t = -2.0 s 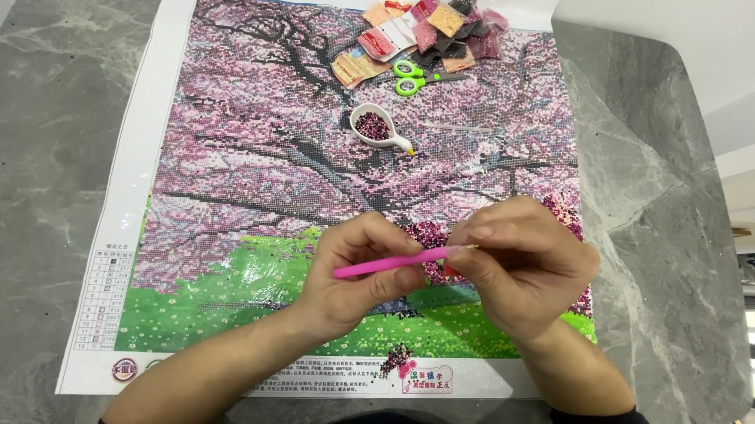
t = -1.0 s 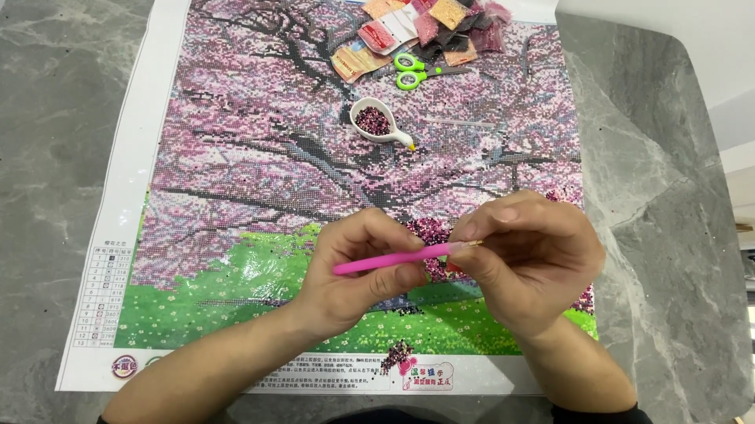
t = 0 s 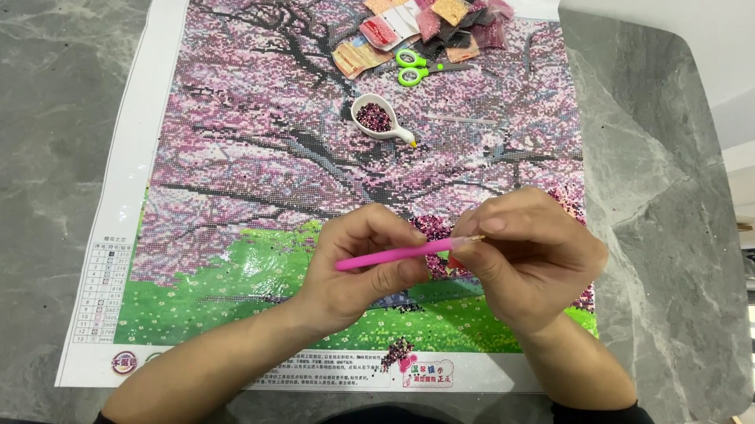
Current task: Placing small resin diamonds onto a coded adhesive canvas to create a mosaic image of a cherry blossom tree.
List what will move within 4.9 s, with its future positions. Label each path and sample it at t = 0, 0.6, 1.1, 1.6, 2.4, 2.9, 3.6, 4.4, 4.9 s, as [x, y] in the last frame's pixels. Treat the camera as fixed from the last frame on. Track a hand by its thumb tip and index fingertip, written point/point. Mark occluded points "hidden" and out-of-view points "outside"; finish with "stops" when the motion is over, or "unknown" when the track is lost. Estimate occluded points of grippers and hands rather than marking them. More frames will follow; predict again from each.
pink diamond painting pen: [408, 251] [401, 249] [352, 241] [359, 286] [367, 286] [381, 285] stops
small red wax square: [455, 261] [455, 260] [470, 231] [464, 226] [461, 226] [460, 224] [456, 223] [450, 226] [447, 226]
left hand: [419, 270]/[417, 246] [413, 267]/[415, 246] [376, 254]/[375, 227] [411, 275]/[400, 254] [413, 269]/[403, 248] [399, 268]/[412, 253] [391, 271]/[414, 257] [426, 270]/[401, 261] [429, 272]/[397, 263]
right hand: [461, 246]/[491, 225] [457, 247]/[490, 220] [473, 238]/[494, 219] [459, 232]/[496, 214] [450, 237]/[496, 215] [457, 233]/[498, 216] [454, 230]/[494, 213] [442, 236]/[488, 221] [442, 237]/[485, 219]

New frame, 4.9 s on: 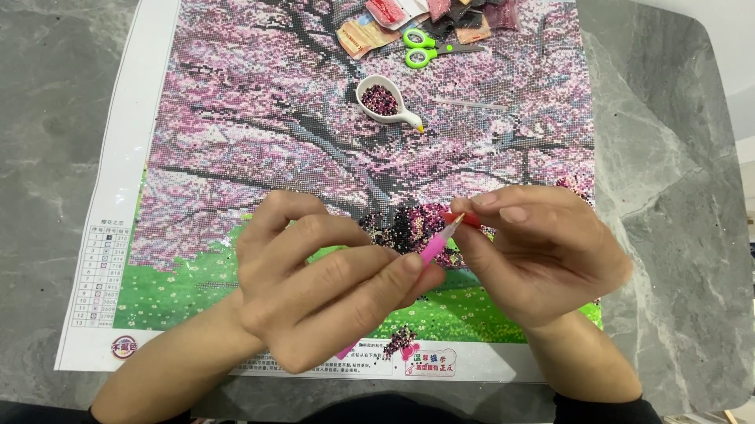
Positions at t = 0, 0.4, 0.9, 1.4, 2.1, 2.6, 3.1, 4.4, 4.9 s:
pink diamond painting pen: [401, 284] [418, 270] [397, 279] [400, 288] [395, 288] [393, 289] [394, 286] [290, 189] [309, 209]
small red wax square: [464, 219] [465, 219] [454, 228] [457, 233] [457, 234] [451, 238] [455, 235] [457, 204] [454, 204]
left hand: [448, 269]/[415, 258] [427, 256]/[422, 267] [432, 266]/[429, 269] [425, 283]/[431, 282] [423, 277]/[436, 277] [420, 282]/[434, 275] [423, 277]/[437, 274] [308, 196]/[309, 191] [324, 216]/[321, 214]
right hand: [457, 230]/[507, 213] [460, 230]/[509, 209] [442, 242]/[499, 221] [445, 240]/[498, 218] [451, 240]/[499, 224] [445, 245]/[493, 238] [447, 242]/[501, 235] [453, 204]/[456, 185] [448, 204]/[450, 189]

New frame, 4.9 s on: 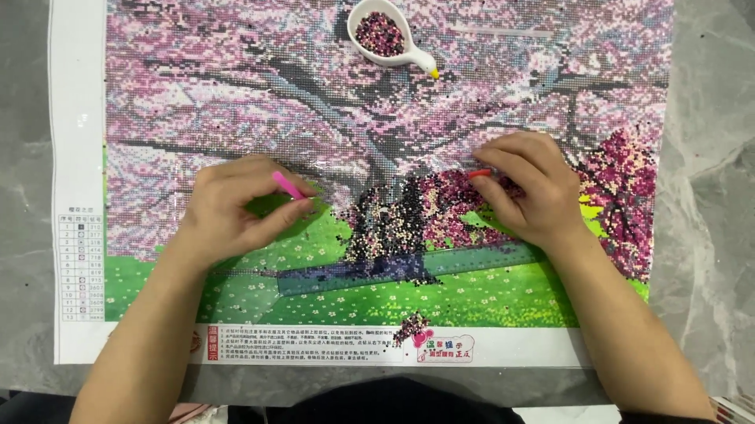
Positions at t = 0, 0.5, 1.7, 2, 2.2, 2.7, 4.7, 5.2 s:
pink diamond painting pen: [295, 193] [296, 184] [292, 176] [297, 177] [297, 177] [300, 179] [251, 287] [232, 274]
left hand: [314, 201]/[311, 199] [314, 192]/[312, 192] [308, 186]/[310, 191] [311, 185]/[306, 193] [311, 185]/[307, 194] [316, 192]/[313, 196] [282, 307]/[276, 288] [266, 295]/[257, 276]

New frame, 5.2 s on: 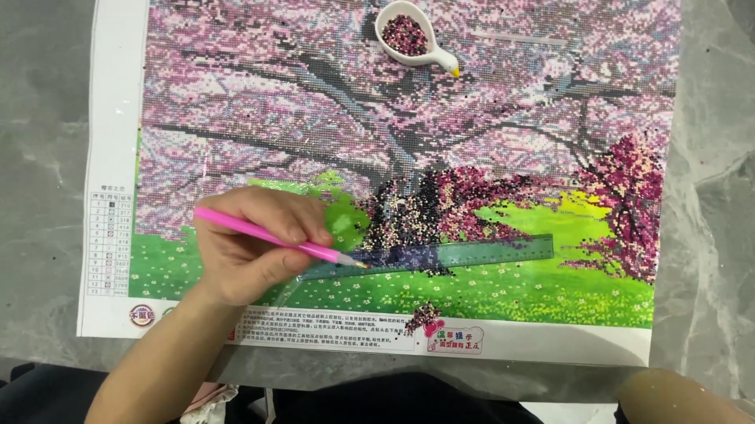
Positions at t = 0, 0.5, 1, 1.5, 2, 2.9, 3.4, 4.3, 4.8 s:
pink diamond painting pen: [281, 238] [276, 217] [291, 182] [309, 171] [315, 175] [319, 183] [323, 186] [330, 188] [330, 186]
small red wax square: hidden hidden [398, 255] [389, 251] [390, 251] hidden hidden [391, 232] [391, 230]
left hand: [309, 260]/[303, 241] [308, 235]/[300, 218] [319, 195]/[314, 182] [330, 181]/[333, 173] [336, 188]/[337, 180] [340, 201]/[343, 191] [343, 202]/[346, 192] stops

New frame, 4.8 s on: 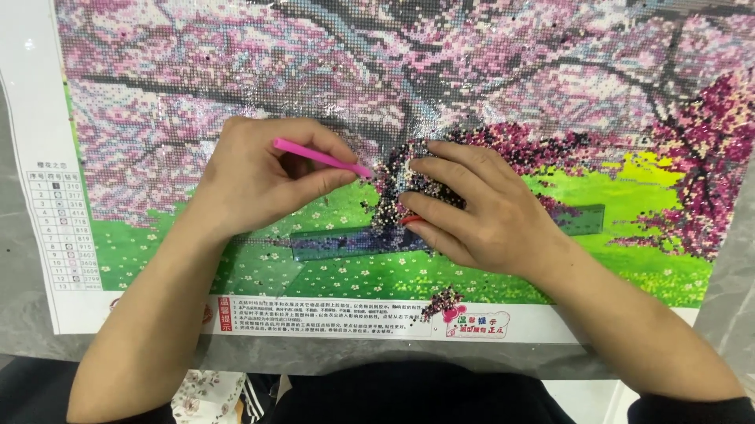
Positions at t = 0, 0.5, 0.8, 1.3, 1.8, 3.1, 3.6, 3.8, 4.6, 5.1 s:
small red wax square: [410, 219] [412, 208] [408, 209] [405, 215] [404, 212] [393, 223] stops
left hand: [354, 179]/[355, 169] [349, 166]/[349, 153] [350, 164]/[348, 153] [353, 172]/[354, 159] [358, 177]/[359, 165] [347, 170]/[354, 157] [349, 164]/[355, 155] [350, 165]/[355, 155] [355, 166]/[356, 156] [362, 169]/[360, 157]
right hand: [404, 222]/[406, 197] [400, 217]/[399, 173] [396, 221]/[387, 169] [396, 223]/[389, 171] [398, 222]/[399, 176] [393, 227]/[379, 173] [390, 231]/[384, 176] [390, 231]/[385, 178] [385, 232]/[394, 188] [385, 234]/[393, 185]

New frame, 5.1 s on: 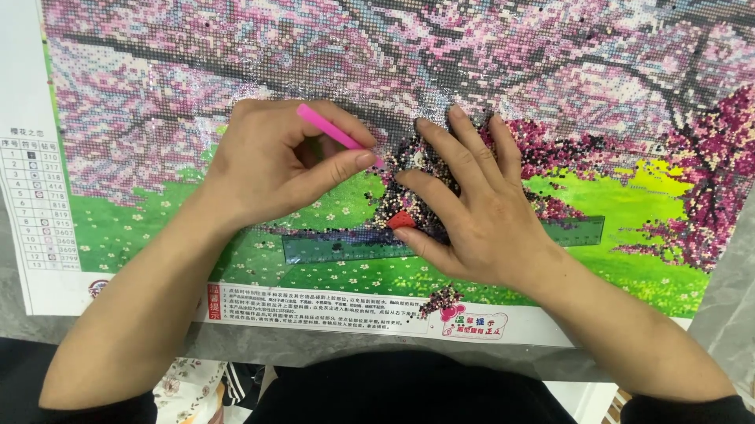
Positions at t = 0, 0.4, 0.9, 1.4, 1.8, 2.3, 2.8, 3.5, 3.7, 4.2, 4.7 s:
pink diamond painting pen: [342, 139] [333, 153] [330, 166] [362, 147] [381, 156] [384, 158] [382, 157] [366, 137] [367, 141] [353, 124] [354, 125]
left hand: [373, 159]/[371, 146] [356, 173]/[366, 160] [352, 191]/[361, 168] [380, 159]/[396, 128] [390, 161]/[407, 136] [389, 163]/[407, 142] [391, 164]/[400, 150] [383, 155]/[388, 138] [385, 158]/[391, 139] [372, 140]/[379, 126] [374, 143]/[379, 128]

